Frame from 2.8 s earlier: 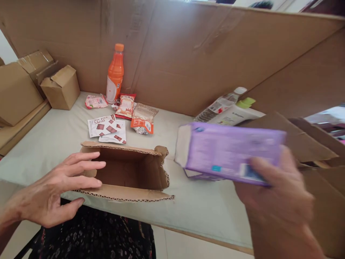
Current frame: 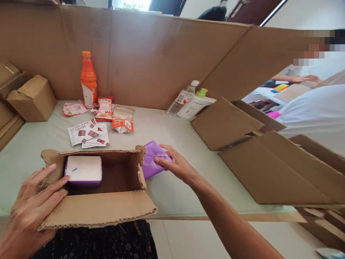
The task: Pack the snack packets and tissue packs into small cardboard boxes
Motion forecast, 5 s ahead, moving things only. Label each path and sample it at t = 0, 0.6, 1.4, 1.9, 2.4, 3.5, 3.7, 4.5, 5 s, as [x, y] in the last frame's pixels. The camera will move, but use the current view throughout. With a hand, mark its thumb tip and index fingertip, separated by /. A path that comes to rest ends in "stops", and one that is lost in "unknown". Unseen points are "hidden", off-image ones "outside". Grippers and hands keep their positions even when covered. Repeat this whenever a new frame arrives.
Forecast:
small narrow cardboard box: hidden [102, 188] [100, 182] [102, 176] [105, 170] [110, 177] [103, 178] [10, 136] [11, 136]
purple tissue pack: [155, 159] [116, 165] [120, 175] [120, 175] [120, 175] hidden hidden hidden hidden
right hand: [155, 158]/[158, 146] [129, 184]/[125, 148] [136, 168]/[132, 168] [153, 178]/[135, 170] [146, 160]/[132, 148] [141, 190]/[141, 165] [131, 190]/[124, 176] [55, 160]/[51, 152] [53, 159]/[48, 156]

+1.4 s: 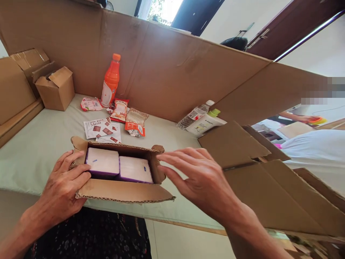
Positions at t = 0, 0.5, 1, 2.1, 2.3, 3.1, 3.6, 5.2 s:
small narrow cardboard box: [121, 173] [127, 167] [129, 162] [127, 171] [118, 171] [33, 115] stops
left hand: [80, 185]/[92, 181] [83, 181]/[90, 169] [86, 180]/[95, 166] [93, 177]/[103, 159] [84, 189]/[91, 163] [31, 124]/[17, 114] [49, 134]/[41, 118] outside
right hand: [161, 165]/[156, 164] [179, 175]/[160, 166] [171, 159]/[159, 146] [152, 189]/[156, 166] [141, 188]/[135, 174] [67, 147]/[64, 139] [66, 146]/[61, 142] [69, 147]/[65, 148]

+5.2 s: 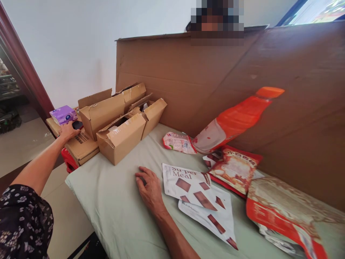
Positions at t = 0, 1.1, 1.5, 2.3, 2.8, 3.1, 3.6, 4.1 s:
left hand: [79, 128]/[75, 124] [73, 139]/[67, 123] [72, 140]/[67, 123] [72, 140]/[67, 123] [73, 140]/[66, 123] [73, 139]/[65, 123] [77, 133]/[71, 127] [80, 142]/[78, 123]

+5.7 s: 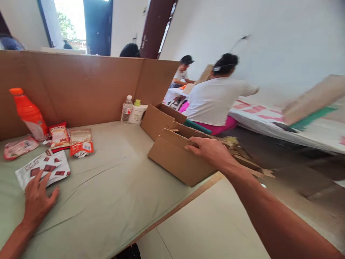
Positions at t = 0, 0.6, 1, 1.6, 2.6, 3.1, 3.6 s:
cardboard box with torn flaps: [183, 153] [46, 243] [56, 240] [59, 236] hidden hidden [61, 223]
red and beige Three Squirrels snack pouch: [81, 142] [81, 142] [81, 142] [81, 142] [84, 149] [82, 154] [62, 118]
left hand: [55, 188]/[50, 168] outside outside outside unknown
right hand: [183, 143]/[188, 147] [67, 258]/outside [96, 203]/[89, 178] [94, 195]/[85, 166] [87, 140]/[90, 139] [91, 139]/[91, 142] [78, 98]/[84, 104]

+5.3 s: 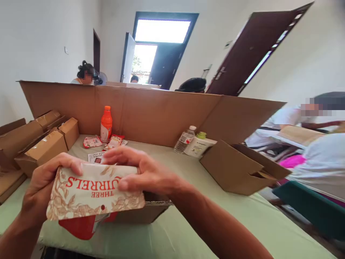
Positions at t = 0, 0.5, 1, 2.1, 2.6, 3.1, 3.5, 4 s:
cardboard box with torn flaps: [148, 207] [148, 207] [148, 207] [130, 196] [130, 201] [130, 205] [130, 209] [130, 209]
red and beige Three Squirrels snack pouch: [94, 198] [97, 182] [149, 142] hidden [134, 214] stops
white Super Meal pouch: [96, 157] [96, 157] [96, 157] [96, 157] [96, 157] [104, 159] [146, 126] [187, 136]
right hand: [118, 186]/[108, 173] [115, 166]/[115, 165] [166, 166]/[153, 151] [128, 215]/[127, 217] [125, 156]/[121, 156] [106, 160]/[106, 154] [144, 142]/[148, 139] [178, 147]/[196, 148]

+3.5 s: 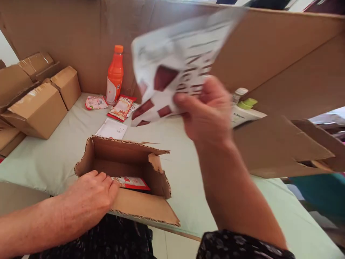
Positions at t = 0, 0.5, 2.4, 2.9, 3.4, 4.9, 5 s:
cardboard box with torn flaps: [127, 178] [127, 179] hidden hidden [118, 173] [121, 166] [123, 167]
white Super Meal pouch: [178, 65] hidden [121, 170] stops
white Super Meal pouch: [112, 130] [112, 130] [104, 133] [138, 138] [147, 142] [120, 163] [120, 163]
right hand: [161, 101]/[169, 97] [239, 111]/[283, 112] [113, 127]/[116, 127] [146, 137]/[144, 124] [152, 143]/[156, 142] [158, 161]/[147, 160] [156, 162]/[145, 160]

